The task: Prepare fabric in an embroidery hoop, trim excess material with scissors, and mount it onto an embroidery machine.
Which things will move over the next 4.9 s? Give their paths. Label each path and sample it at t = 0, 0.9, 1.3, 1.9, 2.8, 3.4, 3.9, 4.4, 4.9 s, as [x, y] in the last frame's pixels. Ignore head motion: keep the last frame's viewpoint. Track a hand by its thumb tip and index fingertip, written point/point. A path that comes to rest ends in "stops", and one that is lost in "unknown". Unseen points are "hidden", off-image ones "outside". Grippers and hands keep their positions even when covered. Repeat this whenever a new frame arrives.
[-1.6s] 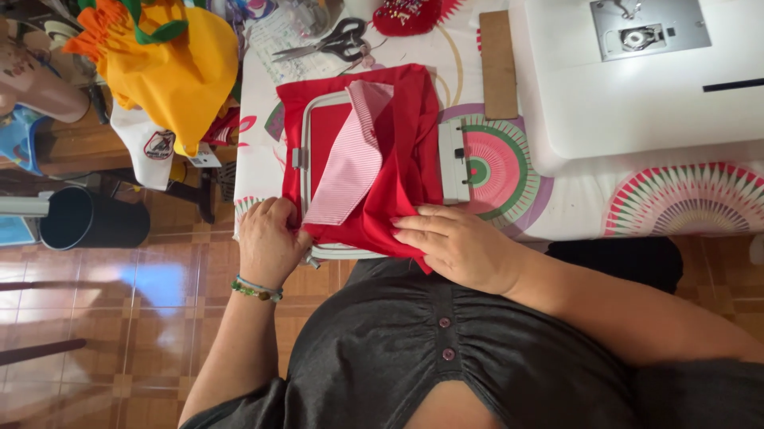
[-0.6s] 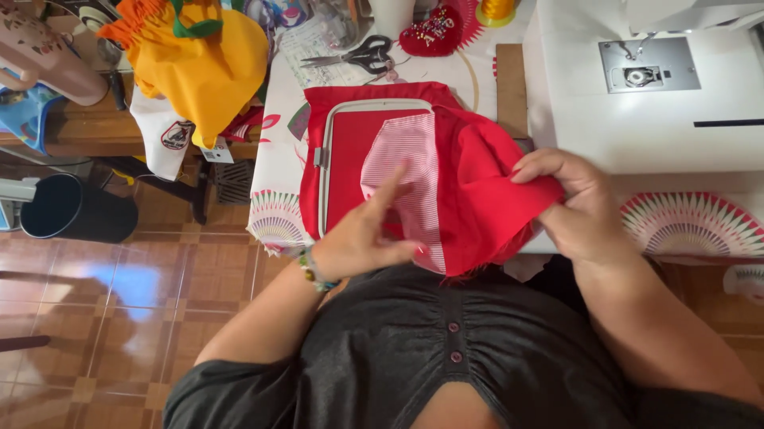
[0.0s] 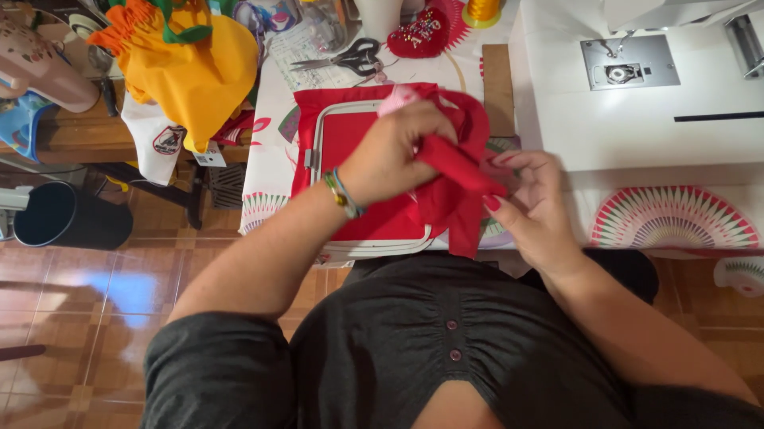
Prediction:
embroidery hoop with red fabric: [382, 174] [376, 169] [366, 172] [373, 175] [377, 177] [538, 170] [577, 169] [587, 153] [591, 154]
left hand: [437, 166]/[459, 142] [335, 174]/[339, 130] [303, 248]/[297, 254] [319, 241]/[327, 267] [329, 250]/[325, 270] [452, 232]/[432, 261] [500, 231]/[490, 275] [507, 213]/[484, 253] outside
right hand: [484, 201]/[510, 163] [488, 263]/[496, 229] [421, 199]/[412, 166] [415, 253]/[401, 238] [439, 239]/[437, 235] [605, 272]/[595, 266] [669, 273]/[644, 264] [693, 245]/[661, 243] [698, 262]/[680, 244]

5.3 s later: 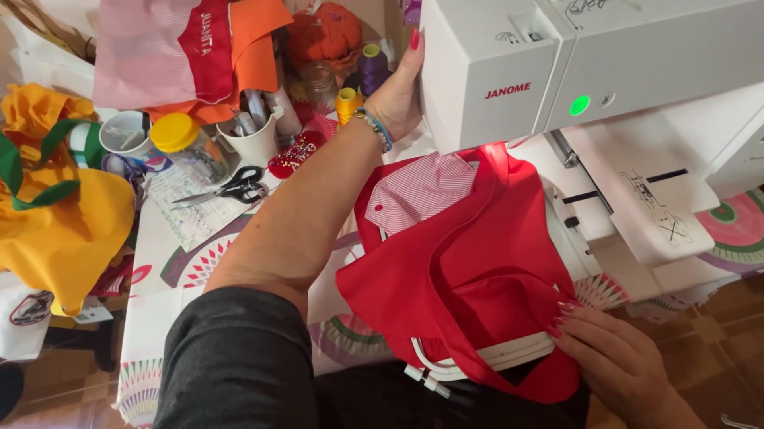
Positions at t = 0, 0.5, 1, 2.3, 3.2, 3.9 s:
embroidery hoop with red fabric: [463, 260] [455, 237] [446, 216] [461, 174] [460, 180] [469, 180]
left hand: [415, 37]/[463, 31] [414, 36]/[465, 36] [362, 207]/[337, 164] [418, 243]/[394, 168] [418, 248]/[392, 173] [512, 243]/[513, 224]
right hand: [569, 353]/[554, 336] [555, 306]/[539, 296] [541, 262]/[526, 259] [581, 177]/[557, 131] [565, 190]/[560, 168] [508, 257]/[514, 179]

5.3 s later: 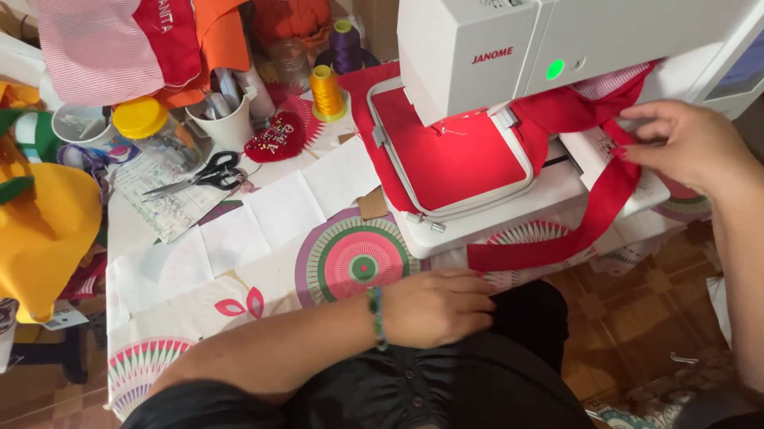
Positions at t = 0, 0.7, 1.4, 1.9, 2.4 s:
left hand: [480, 323]/[487, 317] [441, 302]/[445, 302] [440, 284]/[443, 278] [439, 294]/[430, 284] [416, 252]/[407, 249]
right hand: [615, 152]/[620, 116] [642, 128]/[611, 110] [600, 327]/[579, 301] unknown

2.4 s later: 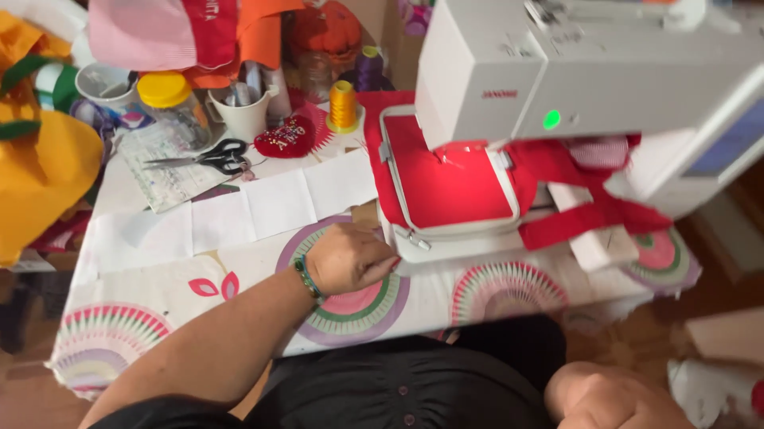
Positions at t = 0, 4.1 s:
left hand: [397, 262]/[389, 260] [109, 205]/[91, 221]

